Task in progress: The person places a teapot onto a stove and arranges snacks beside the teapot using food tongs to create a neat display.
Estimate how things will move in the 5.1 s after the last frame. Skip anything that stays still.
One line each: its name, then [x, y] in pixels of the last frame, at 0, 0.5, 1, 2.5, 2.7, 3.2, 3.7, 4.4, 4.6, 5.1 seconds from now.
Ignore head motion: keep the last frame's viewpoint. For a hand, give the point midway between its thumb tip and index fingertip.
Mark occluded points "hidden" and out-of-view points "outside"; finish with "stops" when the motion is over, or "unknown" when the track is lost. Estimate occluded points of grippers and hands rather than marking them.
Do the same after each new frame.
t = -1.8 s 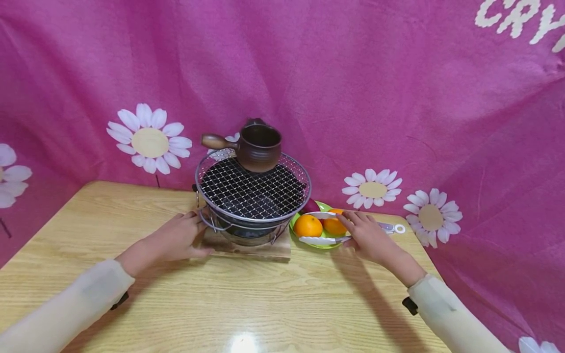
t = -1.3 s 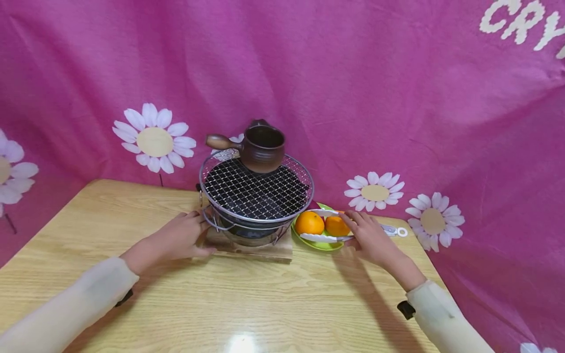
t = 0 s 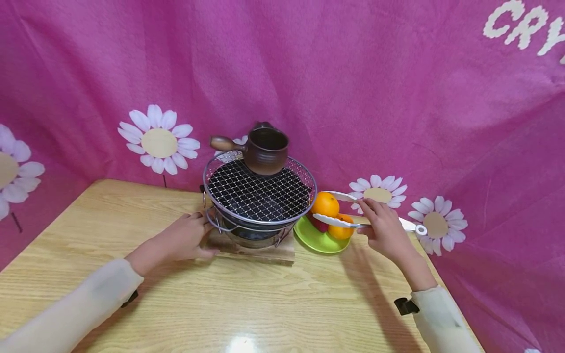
white-tipped metal food tongs: [362, 226] [372, 221] [377, 213] [333, 195] [319, 196] [297, 193] [283, 194] [279, 193] [277, 193] [274, 192]
orange: [325, 206] [336, 198] [339, 185] [284, 164] [267, 168] [247, 170] [236, 173] [233, 175] [232, 176] [229, 175]
right hand: [358, 212] [369, 208] [378, 198] [329, 178] [315, 179] [294, 178] [283, 179] [278, 179] [276, 181] [273, 179]

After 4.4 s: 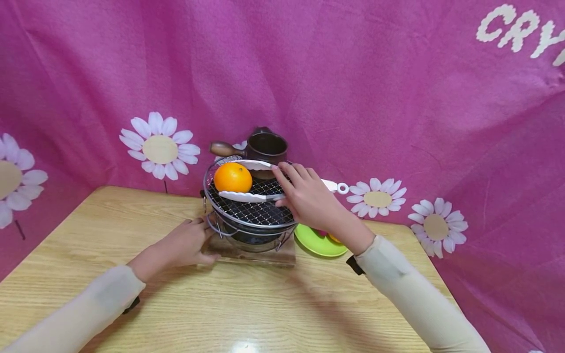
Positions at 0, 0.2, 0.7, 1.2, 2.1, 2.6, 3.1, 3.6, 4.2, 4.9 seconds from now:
white-tipped metal food tongs: [278, 196] [277, 197] [274, 195] [274, 194] [271, 192] [269, 192] [270, 193] [272, 194] [278, 193] [307, 189]
right hand: [277, 183] [275, 184] [273, 183] [272, 181] [270, 180] [269, 180] [269, 181] [271, 181] [278, 179] [308, 173]

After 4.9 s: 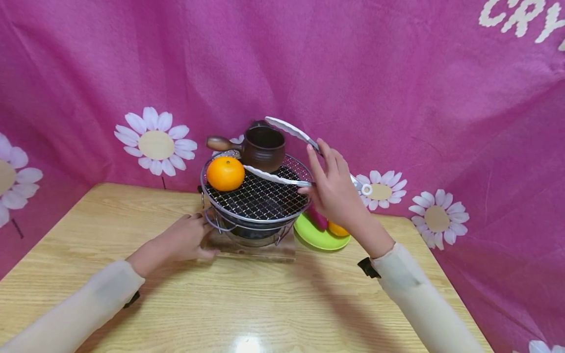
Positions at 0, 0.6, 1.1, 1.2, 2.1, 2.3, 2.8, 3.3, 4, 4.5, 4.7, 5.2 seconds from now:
white-tipped metal food tongs: [305, 183] [338, 183] [364, 185] [367, 188] [381, 217] [382, 221] [378, 229] stops
right hand: [306, 167] [337, 166] [362, 171] [366, 174] [373, 205] [373, 209] [370, 216] [366, 218] stops

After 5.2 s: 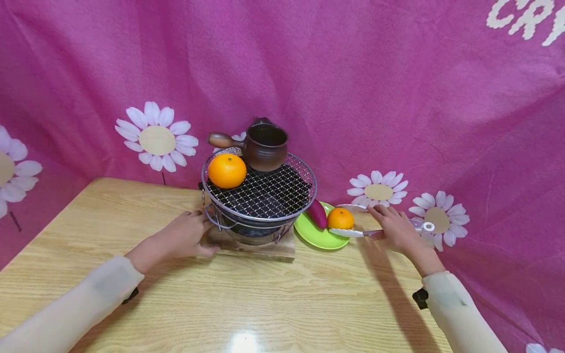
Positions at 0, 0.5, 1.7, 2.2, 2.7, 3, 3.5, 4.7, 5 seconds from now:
white-tipped metal food tongs: [376, 232] [375, 232] [374, 230] [373, 228] [373, 226] [372, 222] [373, 218] [375, 201] [375, 196]
orange: [340, 221] [339, 219] [339, 215] [339, 213] [339, 209] [339, 204] [339, 198] [341, 174] [340, 166]
right hand: [369, 221] [368, 221] [367, 218] [367, 217] [368, 213] [367, 210] [368, 206] [375, 189] [372, 182]

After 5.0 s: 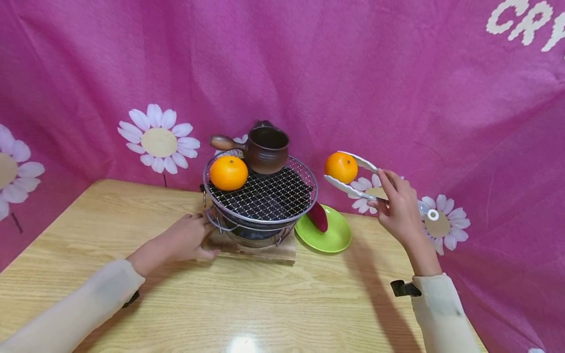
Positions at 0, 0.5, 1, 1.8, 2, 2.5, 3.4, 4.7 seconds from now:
white-tipped metal food tongs: [376, 199] [374, 195] [371, 195] [364, 195] [363, 195] [360, 194] [352, 195] [348, 196]
orange: [341, 169] [336, 163] [331, 162] [320, 164] [318, 165] [313, 167] [308, 171] [302, 173]
right hand: [373, 185] [370, 180] [367, 179] [357, 179] [357, 179] [353, 179] [348, 180] [344, 182]

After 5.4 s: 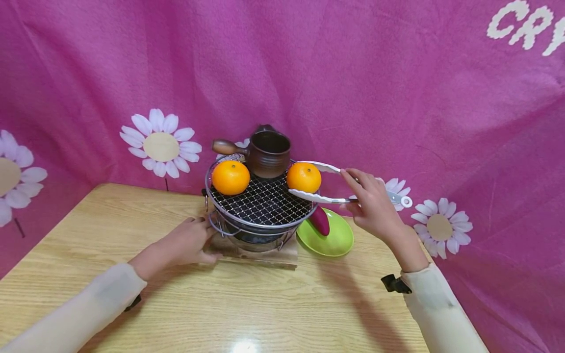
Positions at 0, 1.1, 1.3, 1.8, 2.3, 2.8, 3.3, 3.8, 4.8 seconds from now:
right hand: [343, 187] [340, 187] [340, 187] [337, 187] [334, 187] [334, 188] [334, 188] [334, 188] [353, 181]

